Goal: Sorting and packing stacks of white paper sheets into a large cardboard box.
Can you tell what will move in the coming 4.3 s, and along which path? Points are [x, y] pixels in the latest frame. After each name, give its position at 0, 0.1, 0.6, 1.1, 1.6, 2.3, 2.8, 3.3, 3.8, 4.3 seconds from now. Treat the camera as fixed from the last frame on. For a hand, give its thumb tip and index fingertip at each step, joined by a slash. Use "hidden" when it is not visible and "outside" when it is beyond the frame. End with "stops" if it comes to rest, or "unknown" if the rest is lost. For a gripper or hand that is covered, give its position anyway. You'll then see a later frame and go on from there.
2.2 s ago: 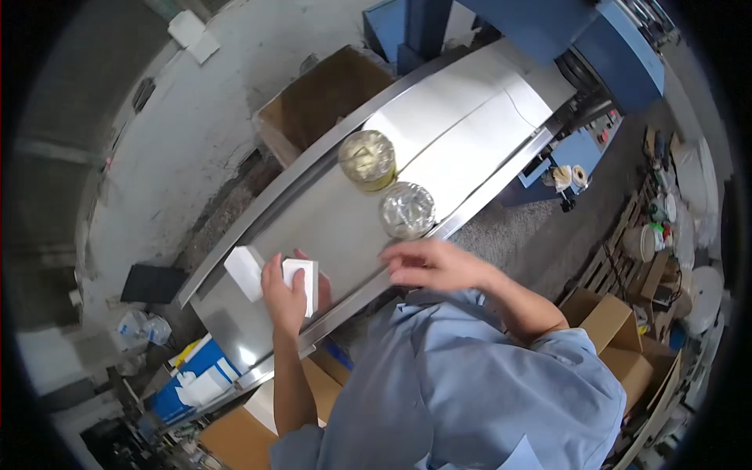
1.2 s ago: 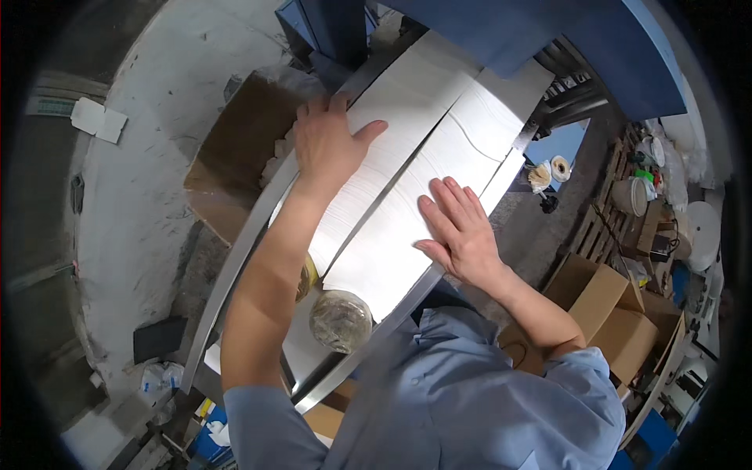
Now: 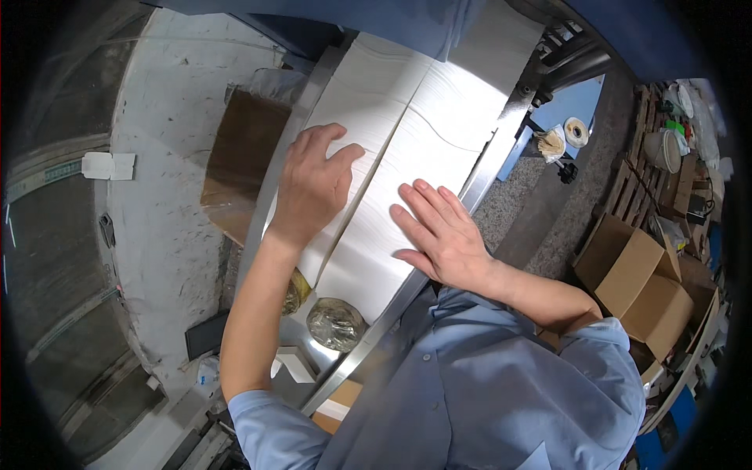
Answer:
folded white paper sheet: hidden hidden hidden hidden hidden [351, 170] [353, 171] [348, 170] [339, 171] [324, 156]
left hand: [346, 163]/[357, 150] [347, 165]/[356, 151] [349, 166]/[357, 154] [355, 178]/[352, 164] [350, 186]/[347, 176] [351, 200]/[350, 179] [352, 200]/[351, 180] [349, 206]/[347, 188] [347, 212]/[344, 197] [348, 210]/[344, 195]
right hand: [402, 255]/[396, 205] [402, 255]/[396, 206] [401, 255]/[396, 207] [400, 256]/[396, 211] [375, 181]/[360, 171] [377, 164]/[364, 161] [378, 167]/[366, 165] [364, 178]/[368, 169] [359, 183]/[371, 176] [332, 143]/[346, 145]

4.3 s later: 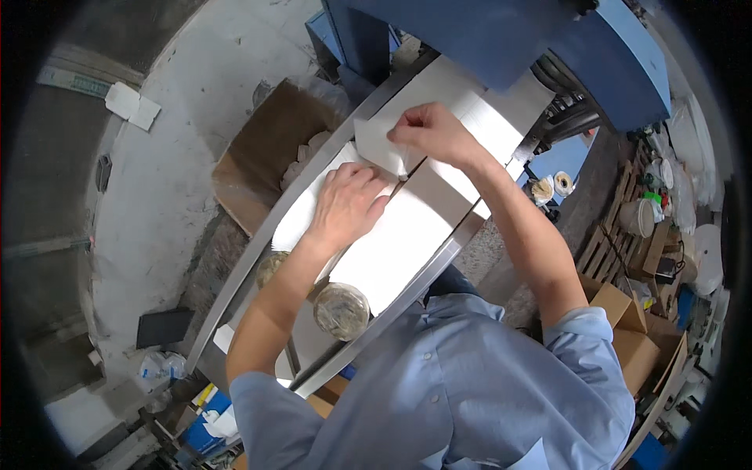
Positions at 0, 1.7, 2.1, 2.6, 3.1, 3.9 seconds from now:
crumpled white paper sheet: hidden hidden hidden [378, 167] [369, 145] [372, 144]
folded white paper sheet: [380, 146] [307, 144] hidden hidden hidden hidden
left hand: [383, 199]/[383, 185] [385, 198]/[386, 182] [381, 200]/[380, 182] [376, 204]/[373, 182] [384, 200]/[372, 181] [375, 169]/[365, 158]
right hand: [392, 136]/[398, 143] [352, 117]/[360, 110] [386, 168]/[390, 161] [379, 158]/[385, 154] [362, 124]/[369, 128] [395, 157]/[383, 129]

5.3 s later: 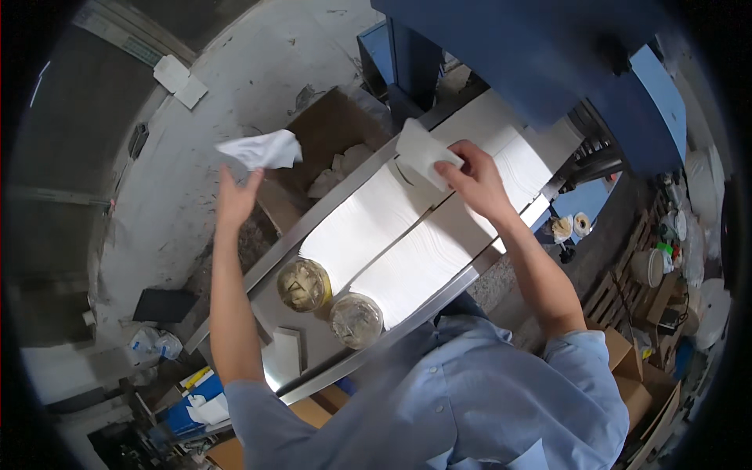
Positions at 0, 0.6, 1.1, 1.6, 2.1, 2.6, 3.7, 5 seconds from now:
small stack of white paper sheets: [245, 328] [245, 328] [245, 328] [245, 328] [245, 328] [245, 328] [254, 322] [221, 354]
bundle of folded white paper sheets: [427, 154] [475, 156] [414, 141] [422, 135] [425, 133] [423, 130] [367, 275] [294, 317]
left hand: [254, 165]/[239, 160] [376, 181]/[362, 167] [395, 162]/[390, 158] [391, 167]/[386, 163] [391, 169]/[387, 164] [393, 162]/[389, 157] [250, 320]/[244, 323] [210, 358]/[202, 349]
right hand: [441, 166]/[443, 159] [478, 155]/[478, 143] [422, 181]/[422, 155] [419, 181]/[425, 147] [421, 177]/[428, 144] [420, 176]/[429, 142] [362, 283]/[360, 269] [293, 320]/[293, 310]

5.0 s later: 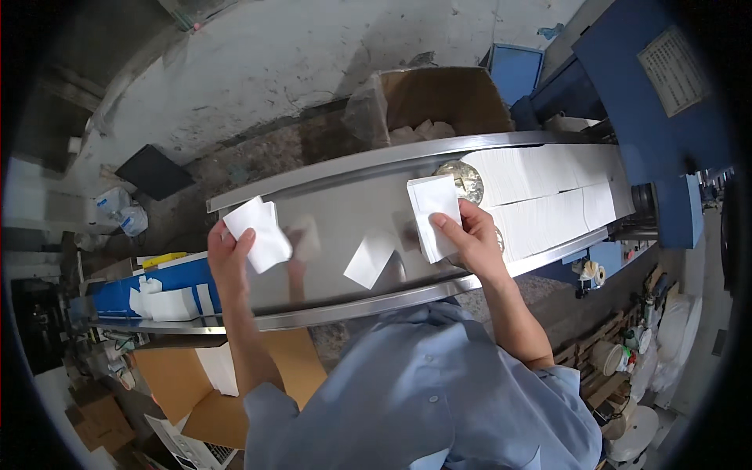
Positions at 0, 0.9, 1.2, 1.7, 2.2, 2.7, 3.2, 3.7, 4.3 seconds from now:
bundle of folded white paper sheets: [435, 215] [389, 216] [380, 202] [348, 199] [346, 197] [350, 200] [349, 197] [338, 176] [370, 179]
folded white paper sheet: hidden hidden hidden hidden hidden [269, 227] [268, 221] [330, 201] hidden
left hand: [249, 230]/[237, 216] [369, 211]/[378, 186] [368, 213]/[375, 184] [341, 215]/[329, 188] [335, 212]/[314, 184] [266, 226]/[255, 221] [254, 220]/[249, 222] [319, 191]/[312, 176] [359, 182]/[350, 167]
right hand: [437, 216]/[433, 209] [396, 215]/[401, 197] [383, 234]/[390, 191] [374, 212]/[363, 185] [366, 211]/[358, 180] [369, 206]/[364, 187] [367, 202]/[365, 183] [348, 193]/[356, 177] [379, 206]/[387, 177]

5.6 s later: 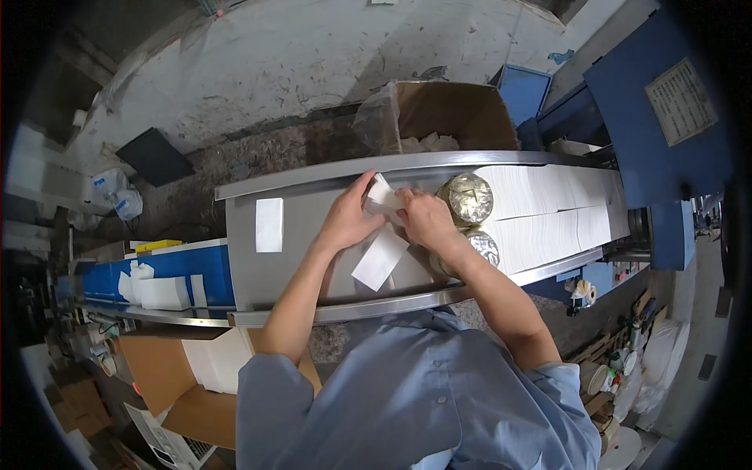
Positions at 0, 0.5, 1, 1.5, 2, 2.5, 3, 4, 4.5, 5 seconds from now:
yellow tape-wrapped round weight: [466, 200] [466, 200] [466, 200] [466, 200] [466, 200] [466, 200] [466, 200] [467, 206] [373, 200] [355, 199]
bundle of folded white paper sheets: [384, 200] [377, 205] [384, 199] [389, 201] [386, 204] [376, 210] [367, 199] [472, 168] [454, 180] [438, 190]
left hand: [382, 215]/[373, 170] [371, 217]/[365, 192] [365, 212]/[365, 177] [377, 222]/[368, 186] [379, 225]/[370, 193] [372, 224]/[366, 197] [372, 211]/[362, 187] [470, 226]/[463, 170] [390, 215]/[387, 169] [448, 190]/[418, 166]
right hand: [398, 220]/[401, 192] [409, 228]/[405, 195] [402, 229]/[405, 182] [390, 221]/[420, 182] [418, 166]/[392, 173] [395, 217]/[381, 182] [387, 215]/[387, 195] [477, 155]/[468, 160] [458, 173]/[466, 168] [449, 211]/[456, 202]

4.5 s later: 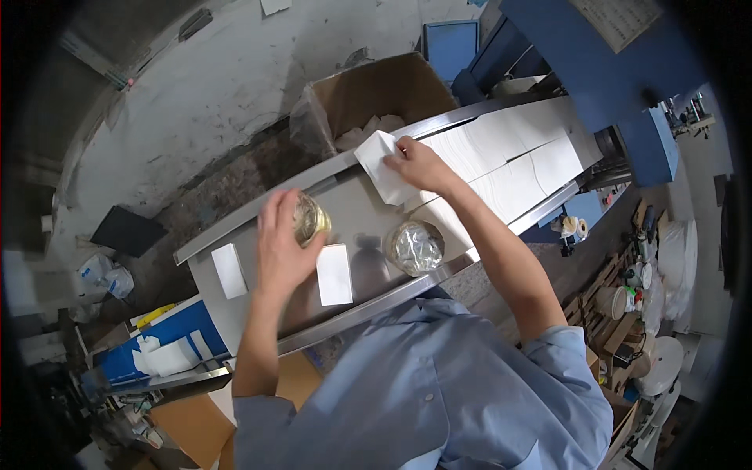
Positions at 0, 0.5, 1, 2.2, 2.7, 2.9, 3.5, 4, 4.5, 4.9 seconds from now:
yellow tape-wrapped round weight: [305, 220] [290, 223] stops
bundle of folded white paper sheets: [385, 167] [368, 185] [374, 182] [367, 177] [365, 180] [363, 181] [361, 183] [356, 186] stops
left hand: [324, 230]/[303, 188] [379, 181]/[345, 165] [388, 190]/[350, 171] [375, 181]/[368, 198] [385, 191]/[373, 200] [382, 191]/[371, 199] [382, 192]/[371, 200] [376, 196]/[365, 203] stops
right hand: [385, 160]/[396, 150] [384, 204]/[391, 191] [399, 184]/[398, 179] [376, 216]/[396, 200] [489, 175]/[496, 173] [490, 174]/[495, 171] [482, 174]/[485, 173] [490, 156]/[495, 154] [484, 161]/[489, 153] [485, 170]/[491, 160]

